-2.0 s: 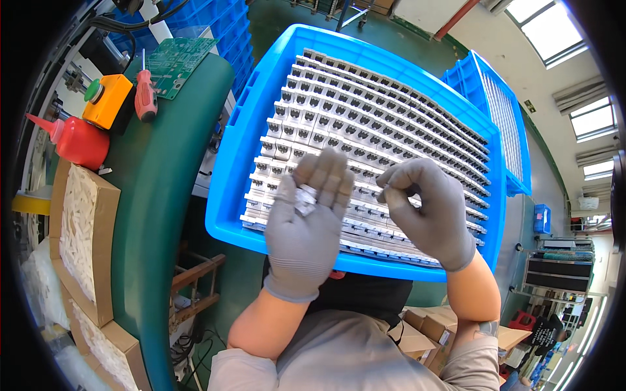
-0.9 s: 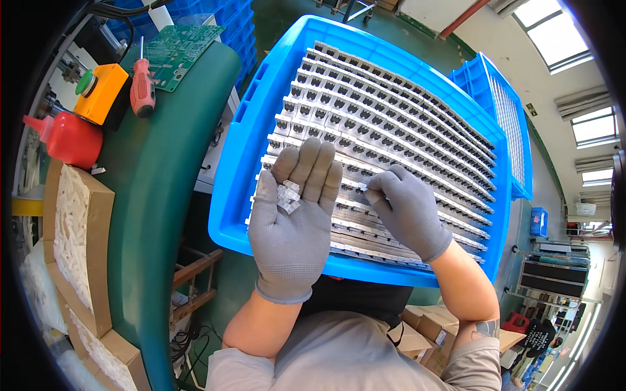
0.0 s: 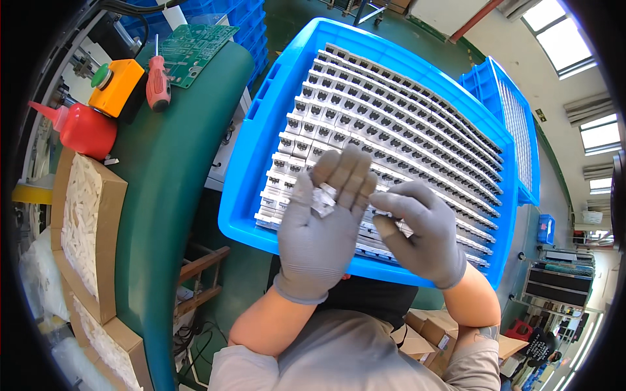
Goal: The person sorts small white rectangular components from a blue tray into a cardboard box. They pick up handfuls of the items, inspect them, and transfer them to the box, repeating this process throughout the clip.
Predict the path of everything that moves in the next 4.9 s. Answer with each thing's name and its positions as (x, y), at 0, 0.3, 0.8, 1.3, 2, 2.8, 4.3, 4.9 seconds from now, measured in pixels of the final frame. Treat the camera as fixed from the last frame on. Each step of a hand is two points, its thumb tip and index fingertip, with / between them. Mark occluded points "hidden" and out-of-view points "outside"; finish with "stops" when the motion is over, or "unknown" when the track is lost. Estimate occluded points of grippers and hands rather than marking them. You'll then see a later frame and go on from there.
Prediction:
handful of small white plastic pieces: (324, 199) (350, 209) (341, 216) (259, 195) (264, 196) (269, 195) (337, 217) (261, 191)
small white plastic piece: hidden hidden (381, 226) (358, 203) (353, 203) hidden hidden hidden
small white plastic piece: hidden hidden hidden hidden hidden hidden (355, 222) (366, 185)
left hand: (291, 176)/(330, 151) (326, 191)/(364, 169) (314, 194)/(347, 177) (230, 178)/(252, 159) (233, 180)/(258, 160) (238, 178)/(269, 158) (310, 198)/(346, 176) (233, 173)/(258, 154)
right hand: (379, 219)/(375, 204) (356, 241)/(362, 226) (379, 235)/(393, 226) (362, 209)/(368, 205) (373, 215)/(362, 201) (365, 208)/(364, 196) (360, 229)/(365, 222) (371, 186)/(375, 183)

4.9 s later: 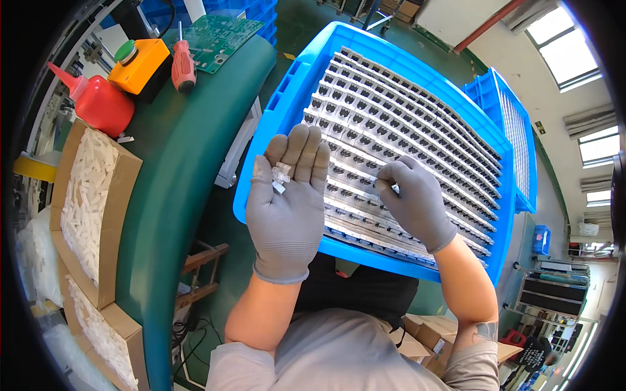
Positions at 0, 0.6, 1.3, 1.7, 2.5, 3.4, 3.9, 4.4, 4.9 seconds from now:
handful of small white plastic pieces: (281, 177) (282, 177) (281, 177) (322, 191) (346, 211) (349, 211) hidden hidden hidden
left hand: (254, 159)/(281, 141) (255, 159)/(283, 142) (254, 161)/(282, 142) (291, 171)/(326, 145) (324, 193)/(357, 170) (327, 193)/(360, 171) (231, 165)/(249, 161) (204, 174)/(224, 172) (205, 172)/(225, 169)
right hand: (381, 182)/(384, 180) (384, 187)/(383, 181) (387, 205)/(371, 185) (366, 218)/(364, 199) (363, 221)/(368, 212) (368, 207)/(373, 203) (361, 209)/(367, 207) (368, 188)/(370, 186) (363, 197)/(370, 194)

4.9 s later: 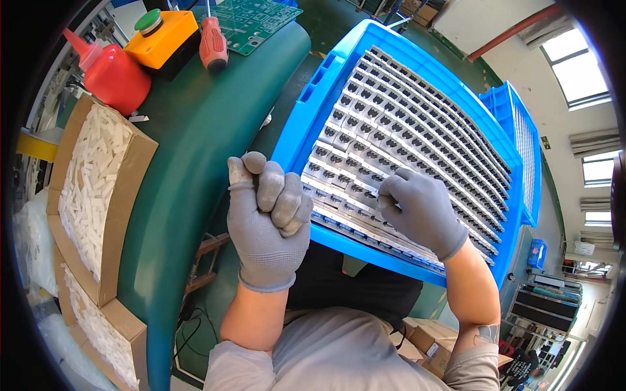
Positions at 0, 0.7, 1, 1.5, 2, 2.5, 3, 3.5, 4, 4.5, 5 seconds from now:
handful of small white plastic pieces: hidden (298, 189) (352, 206) (368, 208) (320, 178) (318, 174) (318, 175) (318, 175) (352, 198) (292, 193) (284, 189)
left hand: (230, 162)/(259, 162) (270, 158)/(307, 147) (325, 177)/(366, 155) (350, 187)/(382, 167) (295, 151)/(329, 141) (292, 147)/(324, 139) unknown
right hand: (384, 200)/(391, 198) (399, 203)/(395, 188) (374, 222)/(376, 204) (381, 213)/(387, 207) (418, 180)/(418, 177) (389, 183)/(392, 183) (395, 189)/(393, 181) (386, 182)/(386, 170) (367, 208)/(365, 191) (383, 192)/(386, 188) (374, 193)/(376, 190)

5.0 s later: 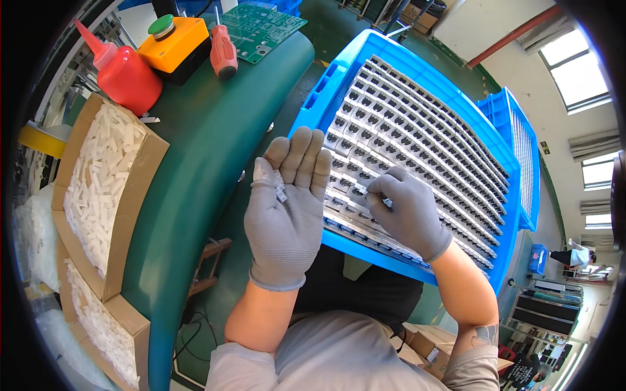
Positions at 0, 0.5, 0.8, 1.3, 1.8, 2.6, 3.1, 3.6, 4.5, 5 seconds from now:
handful of small white plastic pieces: (289, 190) (281, 186) (295, 188) (353, 202) (286, 169) (288, 169) (348, 196) (357, 203) (271, 188) (272, 189)
small white plastic piece: hidden hidden hidden hidden hidden hidden hidden (373, 199) (346, 176) (351, 180)
right hand: (374, 196)/(376, 193) (377, 199)/(377, 191) (382, 198)/(376, 184) (365, 222)/(372, 214) (387, 182)/(387, 175) (385, 183)/(379, 175) (364, 208)/(361, 190) (378, 209)/(378, 195) (355, 181)/(354, 177) (362, 187)/(363, 184)

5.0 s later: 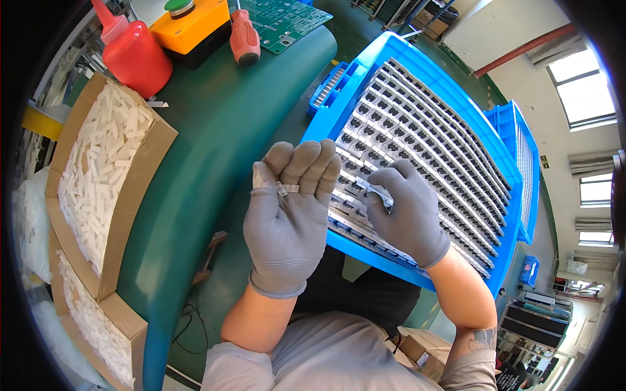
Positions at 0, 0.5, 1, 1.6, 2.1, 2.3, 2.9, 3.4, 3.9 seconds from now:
handful of small white plastic pieces: (288, 189) (299, 190) (311, 192) (352, 204) (300, 178) (299, 177) hidden hidden (302, 178)
small white plastic piece: hidden hidden hidden (369, 209) (378, 174) (375, 171) (368, 165) (368, 164) hidden
right hand: (374, 191)/(375, 188) (376, 195)/(372, 182) (373, 187)/(375, 177) (377, 214)/(383, 213) (387, 180)/(389, 176) (383, 175)/(386, 173) (384, 179)/(379, 168) (377, 173)/(374, 162) (383, 198)/(369, 175)

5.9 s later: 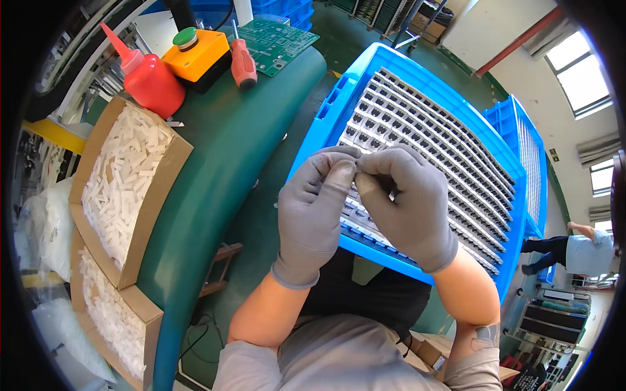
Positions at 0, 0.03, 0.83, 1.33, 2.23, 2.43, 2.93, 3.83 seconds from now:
left hand: (343, 163)/(355, 161) (339, 164)/(349, 161) (291, 171)/(301, 155) (294, 169)/(300, 154) outside/(122, 370) unknown
right hand: (360, 180)/(365, 172) (359, 179)/(365, 173) (353, 188)/(358, 187) (365, 193)/(352, 182) (361, 196)/(343, 183) (365, 195)/(346, 182) (391, 157)/(383, 147) (394, 140)/(384, 133)

